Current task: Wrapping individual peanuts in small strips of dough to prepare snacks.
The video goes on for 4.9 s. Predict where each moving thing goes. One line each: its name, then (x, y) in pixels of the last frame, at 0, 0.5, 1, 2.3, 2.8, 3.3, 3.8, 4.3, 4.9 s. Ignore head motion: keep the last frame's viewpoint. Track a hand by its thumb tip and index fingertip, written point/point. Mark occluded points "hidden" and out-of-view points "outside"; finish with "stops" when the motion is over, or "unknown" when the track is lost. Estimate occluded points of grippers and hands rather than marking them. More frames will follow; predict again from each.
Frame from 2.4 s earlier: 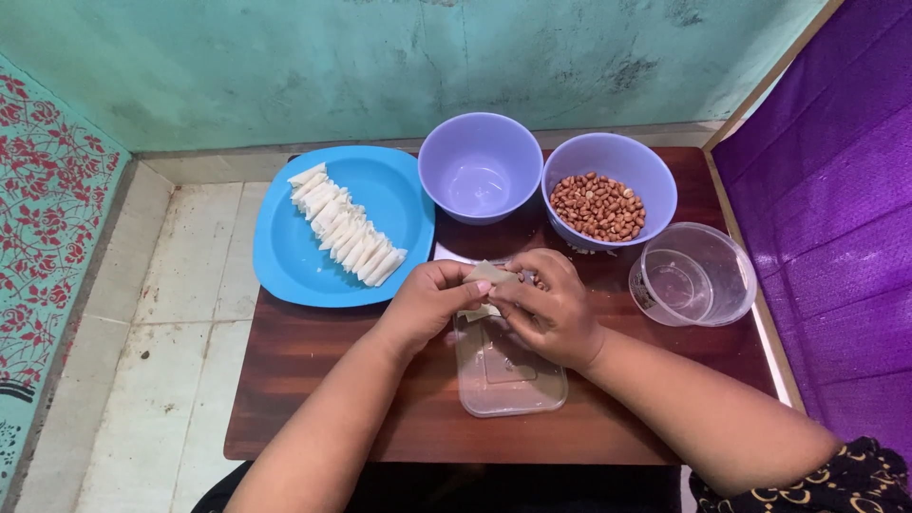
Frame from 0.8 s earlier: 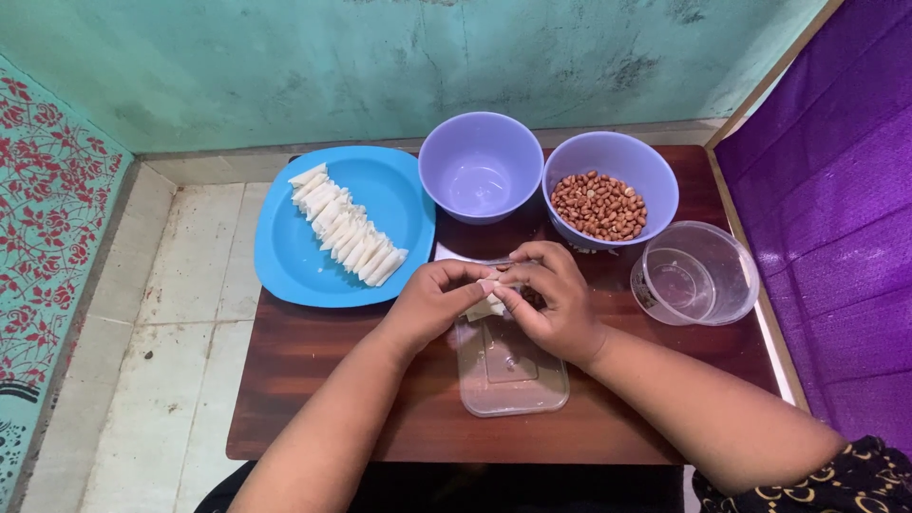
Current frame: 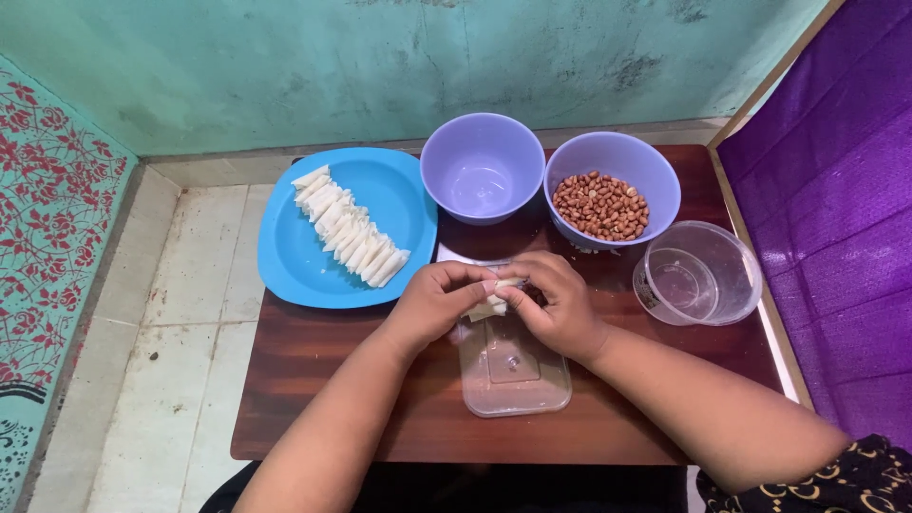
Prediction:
white dough wrapper: (500, 285) (501, 287) (496, 275) (359, 248) hidden hidden hidden hidden hidden
left hand: (491, 295)/(496, 283) (495, 299)/(498, 281) (486, 288)/(490, 274) (366, 263)/(369, 251) (368, 263)/(370, 259) (404, 251)/(407, 238) (468, 298)/(470, 275) (324, 231)/(322, 216) (313, 266)/(317, 260)
right hand: (499, 289)/(500, 272) (501, 286)/(505, 279) (498, 289)/(507, 285) (498, 295)/(496, 287) (495, 296)/(494, 286) (498, 293)/(497, 282) (497, 302)/(499, 291) stops

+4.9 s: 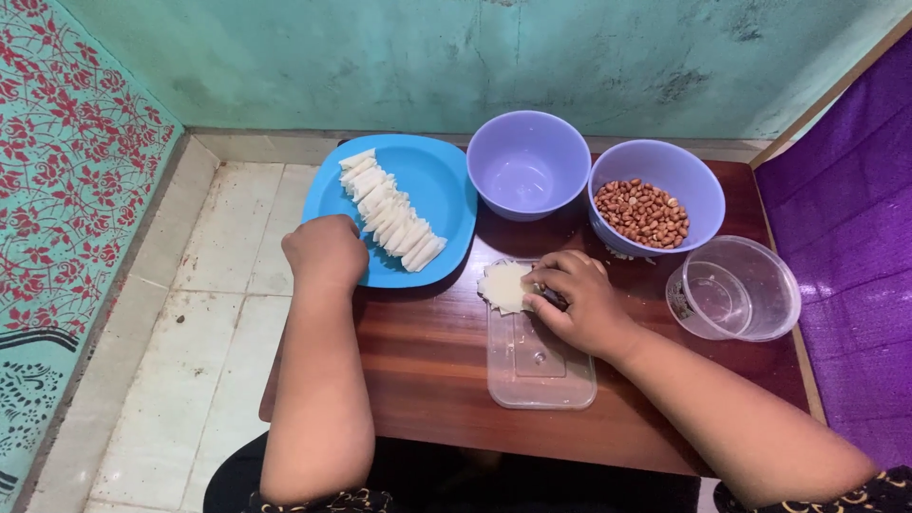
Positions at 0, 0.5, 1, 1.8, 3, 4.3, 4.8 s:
white dough wrapper: (504, 285) (504, 285) (504, 285) (504, 285) (536, 281) stops
left hand: (351, 245)/(355, 240) (401, 225)/(400, 212) (508, 305)/(513, 286) (501, 291)/(503, 283) (534, 287)/(534, 289) (531, 287)/(531, 260) (528, 281)/(530, 268)

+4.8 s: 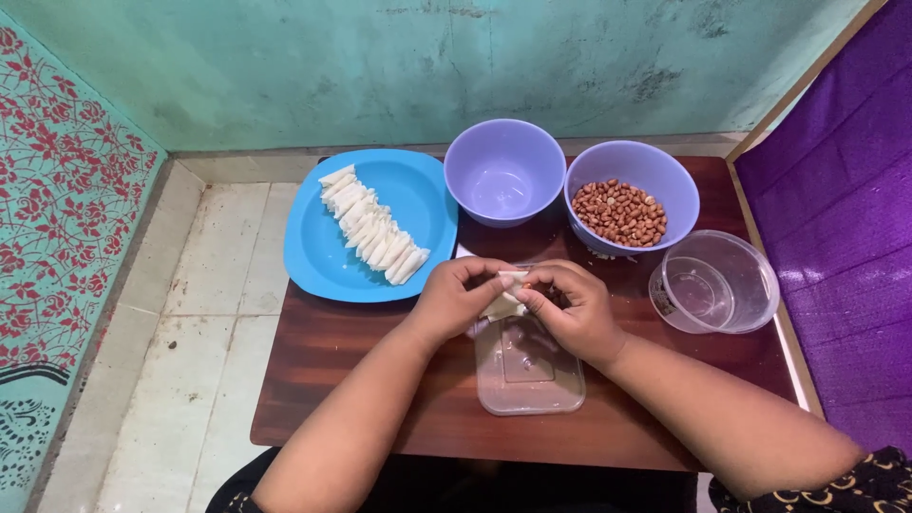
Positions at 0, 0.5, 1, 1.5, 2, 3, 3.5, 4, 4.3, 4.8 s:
left hand: (509, 285)/(510, 272) (516, 300)/(513, 271) (501, 266)/(504, 260) (510, 290)/(511, 267) (510, 295)/(512, 277) (510, 297)/(510, 288) (519, 297)/(516, 289) (513, 295)/(513, 286) (510, 295)/(512, 290) (519, 309)/(519, 297)

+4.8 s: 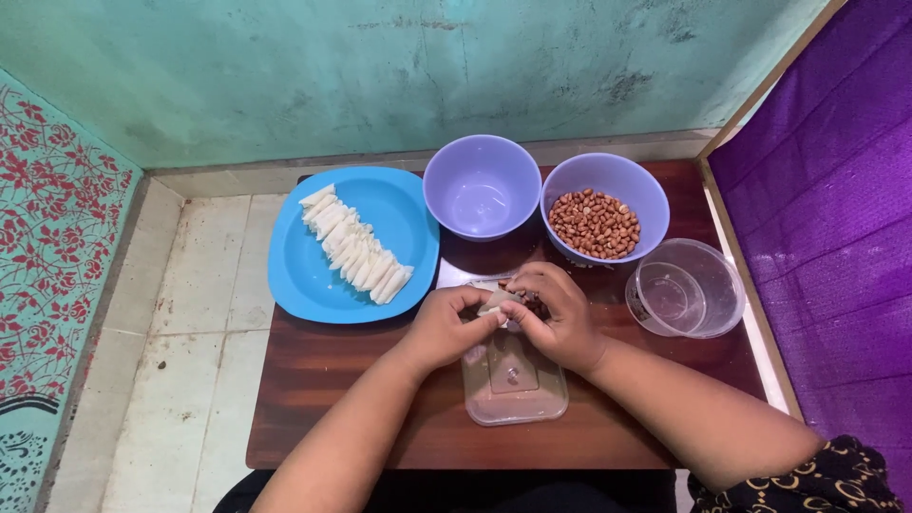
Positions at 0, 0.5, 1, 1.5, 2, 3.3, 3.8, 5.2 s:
white dough wrapper: (497, 301) (494, 305) (493, 307) (496, 303) (496, 303) (499, 298) (497, 295) (367, 274)
left hand: (500, 324)/(500, 311) (490, 314)/(497, 308) (495, 314)/(497, 301) (492, 308)/(495, 301) (492, 314)/(495, 297) (496, 313)/(494, 303) (493, 312)/(493, 302) (366, 280)/(364, 274)
right hand: (502, 304)/(508, 286) (501, 311)/(499, 300) (500, 308)/(504, 298) (500, 310)/(501, 294) (501, 305)/(502, 297) (503, 308)/(503, 304) stops

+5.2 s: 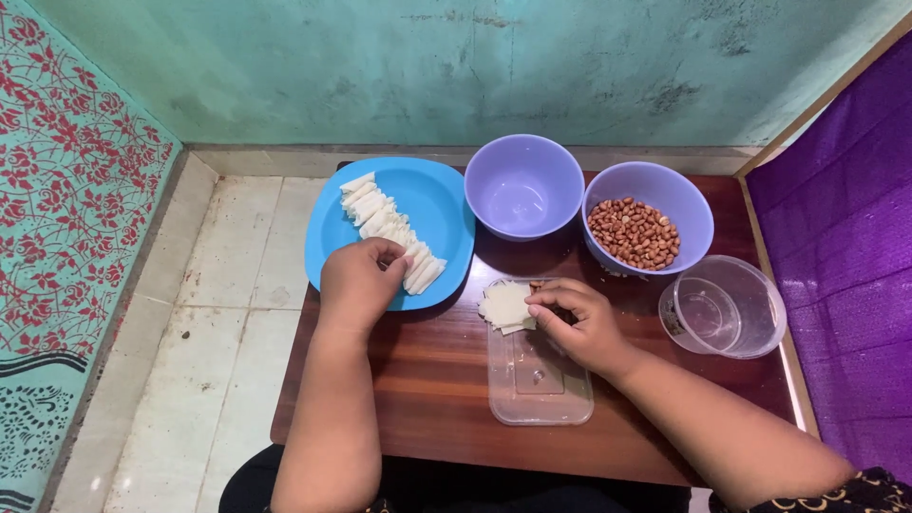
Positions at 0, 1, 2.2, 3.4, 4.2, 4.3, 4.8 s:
white dough wrapper: (506, 304) (506, 304) (506, 304) (526, 289) (523, 295) stops
left hand: (401, 266)/(400, 260) (438, 257)/(441, 249) (506, 310)/(507, 302) (506, 290)/(513, 275) (514, 299)/(525, 276) (519, 307)/(531, 281) (510, 280)/(530, 277)
right hand: (532, 310)/(528, 303) (534, 305)/(532, 294) (527, 312)/(525, 286) (547, 288)/(553, 300) (545, 299)/(532, 289) (532, 307)/(530, 301) (547, 313)/(539, 311)

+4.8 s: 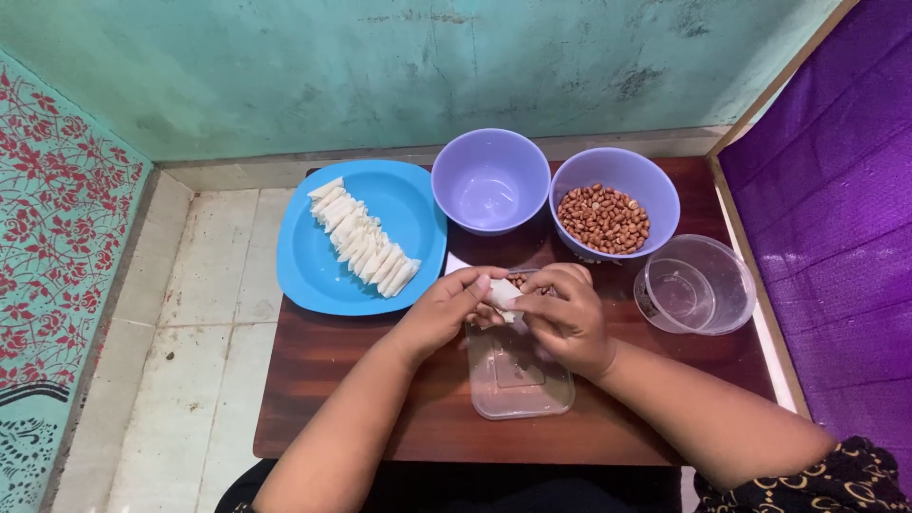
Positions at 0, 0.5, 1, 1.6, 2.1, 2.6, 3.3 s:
white dough wrapper: (502, 294) (497, 295) (498, 286) (484, 272) (500, 299) (500, 301) (487, 270)
left hand: (483, 277)/(504, 272) (493, 303)/(496, 261) (490, 298)/(495, 281) (479, 297)/(489, 268) (492, 318)/(503, 266) (497, 317)/(502, 262) (486, 279)/(488, 275)
right hand: (520, 307)/(512, 306) (515, 300)/(507, 284) (502, 312)/(507, 300) (509, 300)/(508, 298) (512, 297)/(506, 262) (516, 302)/(513, 267) (524, 300)/(525, 296)

